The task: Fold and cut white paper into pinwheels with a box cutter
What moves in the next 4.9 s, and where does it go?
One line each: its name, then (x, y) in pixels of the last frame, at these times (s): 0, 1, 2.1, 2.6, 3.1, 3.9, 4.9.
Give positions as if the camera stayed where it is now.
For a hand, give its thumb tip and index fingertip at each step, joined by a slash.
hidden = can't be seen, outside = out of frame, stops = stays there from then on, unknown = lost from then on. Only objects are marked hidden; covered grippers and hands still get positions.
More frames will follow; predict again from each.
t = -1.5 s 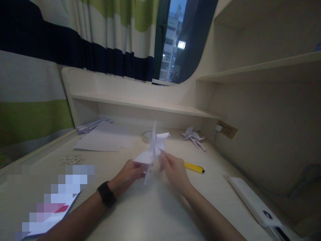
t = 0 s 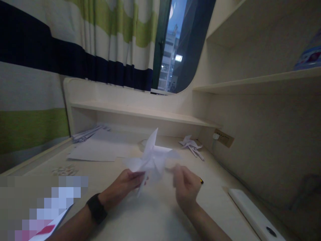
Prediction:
white paper pinwheel: (152, 158) (159, 140) hidden (183, 141) stops
yellow box cutter: (201, 180) (201, 180) (201, 180) (201, 180) (201, 180) (179, 169) (196, 172)
white paper sheet: (126, 147) (126, 147) (126, 147) (126, 147) (126, 147) (123, 144) (161, 178)
left hand: (145, 177)/(149, 176) (162, 155)/(164, 151) (163, 166)/(164, 168) (162, 165)/(162, 167) (138, 158)/(136, 156) (126, 155)/(126, 158) (144, 155)/(148, 157)
right hand: (177, 168)/(171, 175) (163, 162)/(161, 163) unknown

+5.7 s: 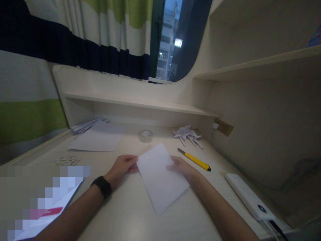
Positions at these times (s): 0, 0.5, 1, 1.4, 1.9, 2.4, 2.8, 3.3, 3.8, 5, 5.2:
white paper sheet: (161, 177) (160, 179) (150, 175) (148, 187) (161, 194) (162, 194) (161, 193) (161, 192) (163, 193) (166, 195) (160, 192)
left hand: (141, 158)/(142, 161) (138, 158)/(136, 155) (142, 155)/(141, 163) (146, 158)/(143, 167) (159, 176)/(155, 173) (157, 176)/(161, 165) (155, 172)/(159, 165) (155, 172)/(161, 165) (156, 174)/(162, 167) (163, 174)/(163, 166) (161, 167)/(159, 161)
right hand: (169, 169)/(164, 161) (167, 168)/(163, 162) (164, 169)/(157, 162) (161, 167)/(158, 154) (160, 163)/(164, 155) (163, 159)/(167, 154) (162, 163)/(165, 155) (166, 159)/(167, 153) (171, 154)/(170, 154) (164, 159)/(166, 165) (162, 151)/(164, 157)

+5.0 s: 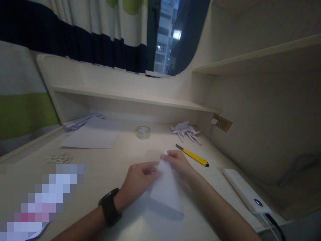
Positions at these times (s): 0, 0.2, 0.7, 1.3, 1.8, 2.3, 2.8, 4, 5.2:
white paper sheet: (164, 194) (158, 190) (151, 181) (151, 180) (151, 180) (152, 181) (152, 182) (149, 182) (147, 180)
left hand: (161, 171)/(161, 163) (159, 164)/(157, 157) (146, 157)/(145, 150) (145, 158)/(148, 150) (145, 158)/(149, 150) (145, 159)/(149, 151) (145, 159)/(150, 151) (142, 155)/(145, 148) (139, 154)/(141, 150)
right hand: (161, 156)/(163, 161) (159, 148)/(162, 154) (148, 144)/(148, 146) (152, 142)/(150, 143) (152, 140)/(152, 141) (153, 138)/(153, 139) (154, 136)/(154, 140) (149, 140)/(150, 146) (149, 147)/(152, 158)

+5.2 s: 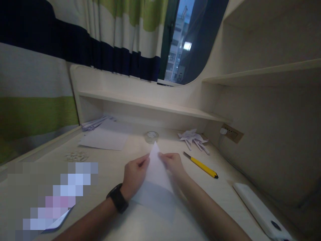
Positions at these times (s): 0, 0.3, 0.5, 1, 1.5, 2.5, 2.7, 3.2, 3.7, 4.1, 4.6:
left hand: (149, 158)/(151, 154) (151, 160)/(152, 156) (151, 161)/(153, 157) (158, 154)/(158, 161) (155, 151)/(152, 155) (152, 150)/(149, 158) (152, 150)/(149, 157) (153, 158)/(146, 165) (153, 157)/(148, 164) stops
right hand: (159, 152)/(161, 163) (161, 156)/(161, 164) (162, 156)/(162, 164) (162, 158)/(164, 166) (157, 163)/(159, 171) (155, 168)/(159, 176) (155, 168)/(159, 176) (158, 166)/(161, 172) (157, 167)/(161, 172) (160, 160)/(161, 171) (158, 162)/(164, 174)

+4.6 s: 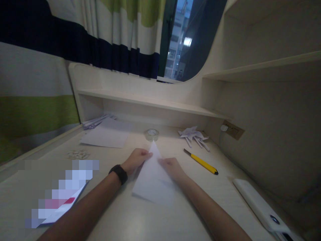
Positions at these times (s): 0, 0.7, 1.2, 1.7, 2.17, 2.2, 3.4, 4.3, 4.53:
white paper sheet: (153, 177) (151, 175) (151, 174) (148, 173) (149, 173) (149, 172) (145, 179) (147, 176) (146, 176)
left hand: (155, 154)/(150, 161) (152, 151)/(147, 159) (150, 150)/(147, 156) (148, 151)/(144, 156) (148, 153)/(145, 159) (147, 153)/(145, 159) (146, 157)/(148, 152) (150, 163)/(149, 153) (147, 162)/(147, 152)
right hand: (158, 159)/(164, 170) (157, 162)/(165, 171) (157, 163)/(164, 173) (159, 171)/(167, 178) (169, 184)/(176, 184) (170, 183)/(177, 183) (154, 173)/(151, 163) (156, 179)/(154, 165) (155, 179)/(154, 165)

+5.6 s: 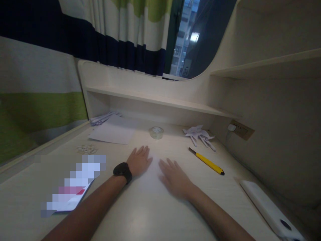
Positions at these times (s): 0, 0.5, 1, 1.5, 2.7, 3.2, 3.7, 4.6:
white paper sheet: (152, 174) (154, 174) (147, 183) (137, 191) (152, 195) (156, 192) (163, 194) (149, 176)
left hand: (152, 158)/(150, 149) (150, 157)/(150, 151) (148, 155)/(145, 153) (147, 152)/(145, 154) (160, 160)/(156, 164) (158, 156)/(154, 160) (159, 152)/(155, 157) (148, 144)/(146, 150)
right hand: (161, 178)/(159, 165) (155, 155)/(156, 152) (152, 152)/(153, 149) (148, 151)/(149, 152) (158, 153)/(162, 159) (159, 155)/(158, 156) (156, 156)/(155, 158) (155, 162)/(157, 166)

